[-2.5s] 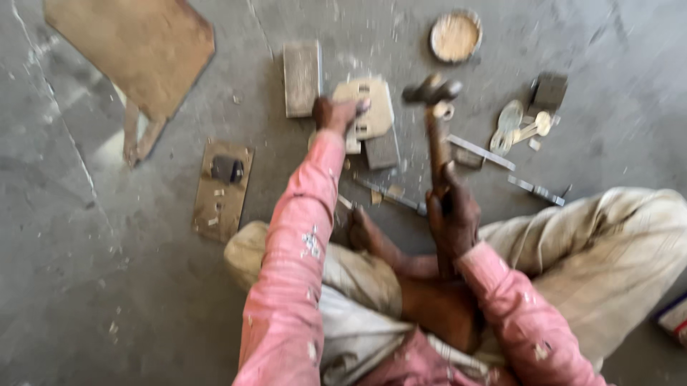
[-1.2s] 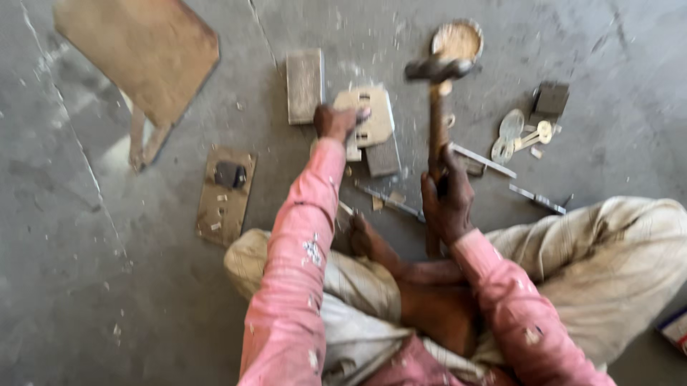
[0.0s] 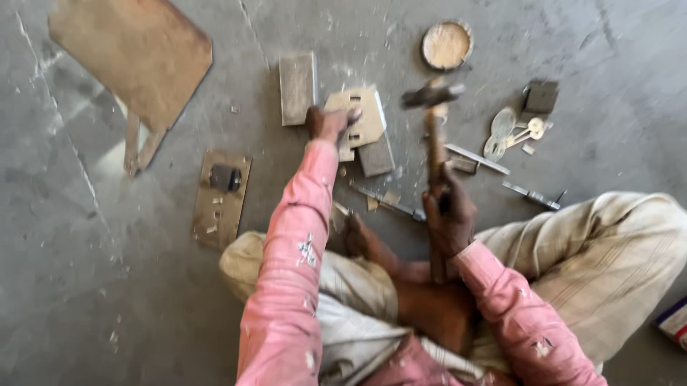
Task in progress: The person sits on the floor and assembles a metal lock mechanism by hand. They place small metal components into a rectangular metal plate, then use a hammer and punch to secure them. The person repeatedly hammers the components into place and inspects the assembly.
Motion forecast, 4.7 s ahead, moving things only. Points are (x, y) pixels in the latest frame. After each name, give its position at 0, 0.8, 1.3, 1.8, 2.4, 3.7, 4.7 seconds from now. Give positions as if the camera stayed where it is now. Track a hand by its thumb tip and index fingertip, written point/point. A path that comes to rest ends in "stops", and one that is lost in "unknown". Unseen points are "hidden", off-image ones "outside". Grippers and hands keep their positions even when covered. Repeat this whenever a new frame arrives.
wooden-handled ball-peen hammer: (436, 155) (439, 138) (425, 116) (428, 172) (439, 187) (445, 140) (455, 125)
slotted metal lock plate with bent tab: (357, 117) (361, 109) (357, 102) (330, 116) (367, 156) (357, 123) (363, 108)
left hand: (359, 91)/(338, 96) (361, 97)/(341, 103) (355, 101)/(344, 110) (314, 115)/(315, 113) (368, 152)/(355, 138) (355, 118)/(330, 110) (362, 112)/(337, 107)
right hand: (425, 184)/(443, 153) (427, 177)/(446, 148) (419, 160)/(436, 128) (427, 184)/(436, 154) (402, 156)/(400, 147) (440, 185)/(466, 146) (444, 174)/(461, 139)

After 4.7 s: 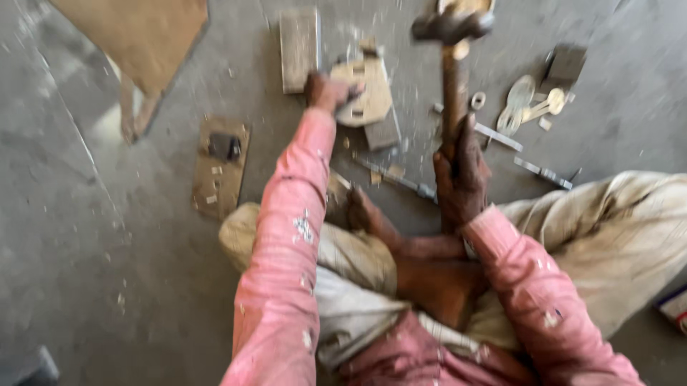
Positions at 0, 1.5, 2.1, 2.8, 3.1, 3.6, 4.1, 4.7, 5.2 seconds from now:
wooden-handled ball-peen hammer: (454, 107) (429, 105) (444, 108) (447, 162) (457, 189) (376, 241) (187, 285) (187, 285) (355, 213)
slotted metal lock plate with bent tab: (362, 92) (359, 90) (357, 115) (353, 120) (354, 121) (275, 113) (281, 119) (333, 141) (356, 137)
thick square steel anvil block: (381, 129) (381, 129) (381, 129) (381, 129) (381, 129) (381, 129) (304, 158) (330, 162) (332, 141)
left hand: (361, 95)/(335, 90) (359, 93)/(335, 81) (352, 98)/(338, 87) (347, 107)/(337, 97) (342, 101)/(335, 93) (271, 122)/(264, 111) (262, 120)/(265, 103) (329, 131)/(327, 117) (353, 125)/(355, 111)
right hand: (441, 157)/(460, 120) (428, 169)/(445, 127) (425, 157)/(448, 115) (428, 190)/(446, 148) (428, 197)/(448, 158) (403, 159)/(425, 125) (354, 142)/(385, 102) (388, 164)/(400, 107) (465, 208)/(477, 173)

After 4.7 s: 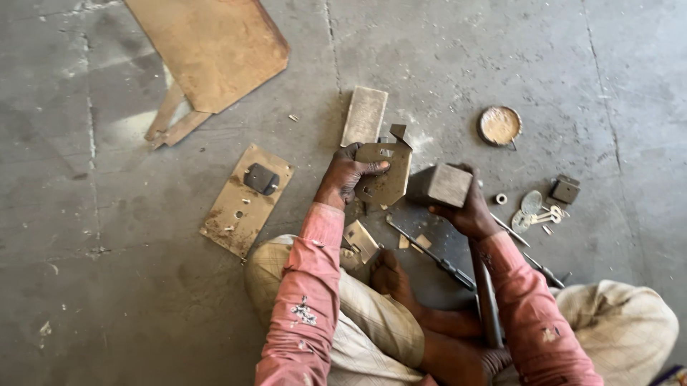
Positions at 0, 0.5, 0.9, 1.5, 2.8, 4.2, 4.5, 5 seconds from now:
wooden-handled ball-peen hammer: (480, 268) (481, 234) (487, 197) (483, 187) (463, 164) (462, 193) (456, 193) (466, 151)
slotted metal lock plate with bent tab: (384, 173) (400, 174) (402, 172) (405, 177) (408, 165) (412, 159) (413, 152) (433, 161)
thick square steel anvil block: (440, 187) (434, 167) stops
left hand: (386, 162)/(382, 150) (405, 163)/(401, 152) (406, 159)/(404, 149) (409, 157)/(405, 146) (411, 153)/(408, 141) (415, 141)/(412, 129) (416, 142)/(413, 133) (454, 201)/(455, 187)
right hand: (426, 205)/(451, 159) (479, 258)/(487, 230) (514, 255)/(529, 214) (512, 238)/(512, 197) (512, 234)/(512, 191) (508, 240)/(507, 204) (510, 242)/(510, 208) (463, 192)/(490, 173)

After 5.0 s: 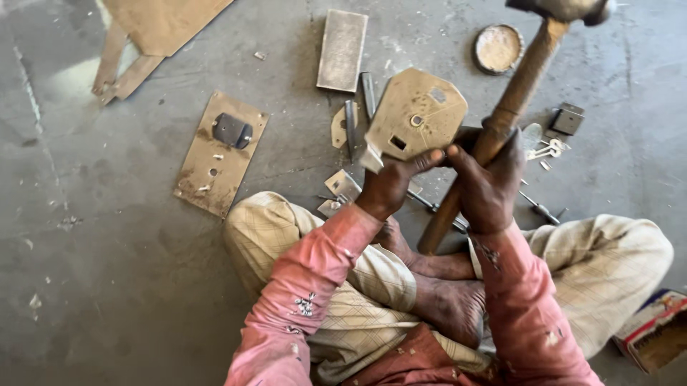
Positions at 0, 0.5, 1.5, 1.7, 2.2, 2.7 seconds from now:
wooden-handled ball-peen hammer: (510, 109) (476, 103) (486, 173) (478, 173) (471, 161) (483, 159)
slotted metal lock plate with bent tab: (416, 118) (406, 124) (414, 114) (406, 115) (401, 115) (398, 111)
left hand: (439, 163)/(440, 147) (403, 110)/(399, 97) (371, 108)/(393, 105) (391, 99)/(389, 91) (399, 107)/(397, 98) (390, 108)/(388, 82)
right hand: (451, 153)/(481, 130) (432, 146)/(465, 125) (485, 212)/(508, 167) (481, 212)/(497, 167) (486, 207)/(490, 161) (464, 202)/(494, 171)

